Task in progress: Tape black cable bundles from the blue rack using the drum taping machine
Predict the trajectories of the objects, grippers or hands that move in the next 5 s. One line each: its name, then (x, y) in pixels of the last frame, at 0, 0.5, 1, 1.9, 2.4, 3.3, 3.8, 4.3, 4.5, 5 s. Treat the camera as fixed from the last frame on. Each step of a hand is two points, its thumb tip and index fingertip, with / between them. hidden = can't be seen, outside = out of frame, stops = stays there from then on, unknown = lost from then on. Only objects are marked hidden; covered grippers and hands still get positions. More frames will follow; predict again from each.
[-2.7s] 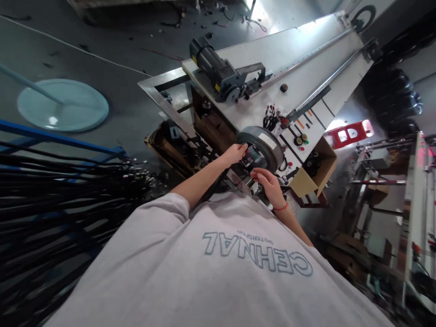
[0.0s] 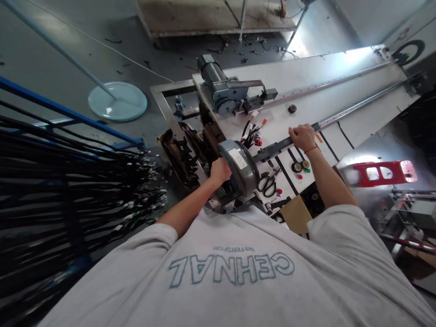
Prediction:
black cable bundle: (219, 173) (220, 177) (208, 181) (208, 186) (209, 188) (217, 182) (204, 194) (213, 182) (215, 182) (206, 194)
dark gray sliding clamp bar: (286, 143) (277, 146) (278, 141) stops
left hand: (228, 166)/(229, 166) (235, 172)/(237, 169) (208, 185)/(206, 183) unknown
right hand: (286, 130)/(290, 139) (278, 132)/(280, 141) unknown

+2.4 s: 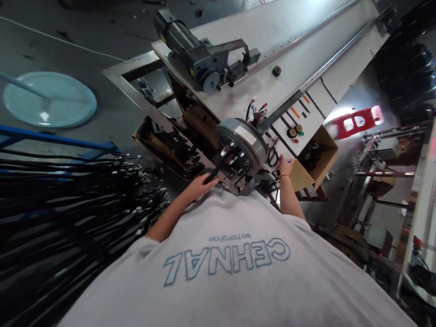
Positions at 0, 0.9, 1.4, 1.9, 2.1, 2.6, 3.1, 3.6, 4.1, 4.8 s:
black cable bundle: (215, 173) (222, 165) (213, 179) (218, 166) (220, 166) (213, 178) (215, 169) (219, 163) (210, 170) (218, 166)
left hand: (216, 180)/(214, 182) (222, 166)/(220, 172) (213, 182)/(209, 189) (220, 170)/(218, 177) (220, 169)/(219, 177) (209, 191)/(203, 195) (211, 176)/(210, 182) (222, 165)/(221, 170) (201, 191)/(197, 194) (216, 173)/(211, 179)
right hand: (281, 156)/(292, 160) (287, 153)/(296, 157) (286, 153)/(295, 156) (287, 153)/(293, 156) (291, 154)/(293, 157) (285, 154)/(294, 157) stops

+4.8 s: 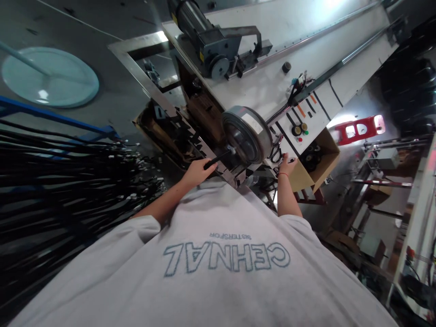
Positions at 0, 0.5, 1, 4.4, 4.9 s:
black cable bundle: (219, 158) (215, 158) (211, 163) hidden (227, 163)
black-handled scissors: (276, 152) (276, 152) (276, 152) (268, 186) (274, 160)
left hand: (217, 165)/(212, 170) (203, 175)/(199, 179) (203, 173)/(199, 179) unknown

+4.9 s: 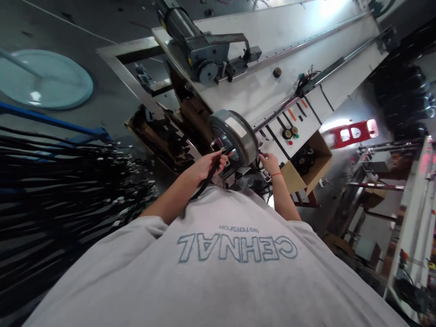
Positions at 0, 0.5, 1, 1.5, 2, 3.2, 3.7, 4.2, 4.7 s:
black cable bundle: (215, 165) (219, 157) (202, 173) (212, 164) (208, 147) (206, 163) (204, 166) (203, 170) (184, 162)
left hand: (223, 152)/(229, 153) (223, 159)/(224, 152) (186, 184)/(183, 199) (208, 172)/(209, 173) (204, 150)/(207, 155) (198, 169)/(194, 181) (200, 176)/(196, 180) (194, 179)/(193, 177) (134, 142)/(151, 149)
right hand: (261, 154)/(262, 157) (286, 143)/(291, 137) (288, 144)/(292, 138) (289, 140)/(293, 135) (216, 157)/(217, 152) (281, 153)/(284, 158) (282, 155)/(284, 162) stops

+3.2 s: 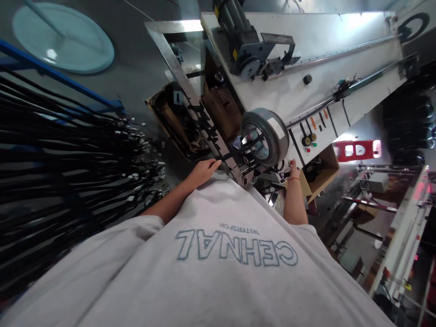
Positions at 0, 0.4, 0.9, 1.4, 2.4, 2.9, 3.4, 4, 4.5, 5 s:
black cable bundle: (228, 156) (226, 159) (220, 162) (203, 152) (215, 167) (222, 159) (221, 164) (234, 163) (233, 160) (229, 164)
left hand: (221, 161)/(214, 171) (221, 168)/(216, 171) (211, 170)/(209, 167) (163, 123)/(174, 133) (196, 181)/(191, 184) (217, 165)/(214, 167) (206, 160)/(203, 172) (239, 161)/(238, 165) (232, 161)/(237, 155) (231, 160)/(228, 172)

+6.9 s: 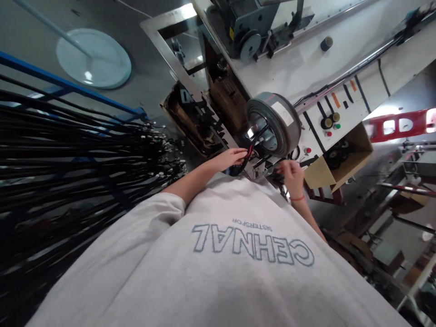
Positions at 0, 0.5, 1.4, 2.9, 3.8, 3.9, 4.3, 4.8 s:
black cable bundle: (250, 150) (249, 149) (250, 148) (251, 142) (247, 142) (245, 145) (237, 149) (250, 143)
left hand: (250, 155)/(252, 154) (246, 159)/(248, 152) (245, 154)/(247, 152) (250, 140)/(248, 154) (245, 135)/(244, 153) (242, 137)/(241, 155) (227, 145)/(226, 161) (246, 143)/(242, 154)
right hand: (284, 159)/(280, 159) (243, 153)/(244, 152) (244, 154)/(245, 151) unknown

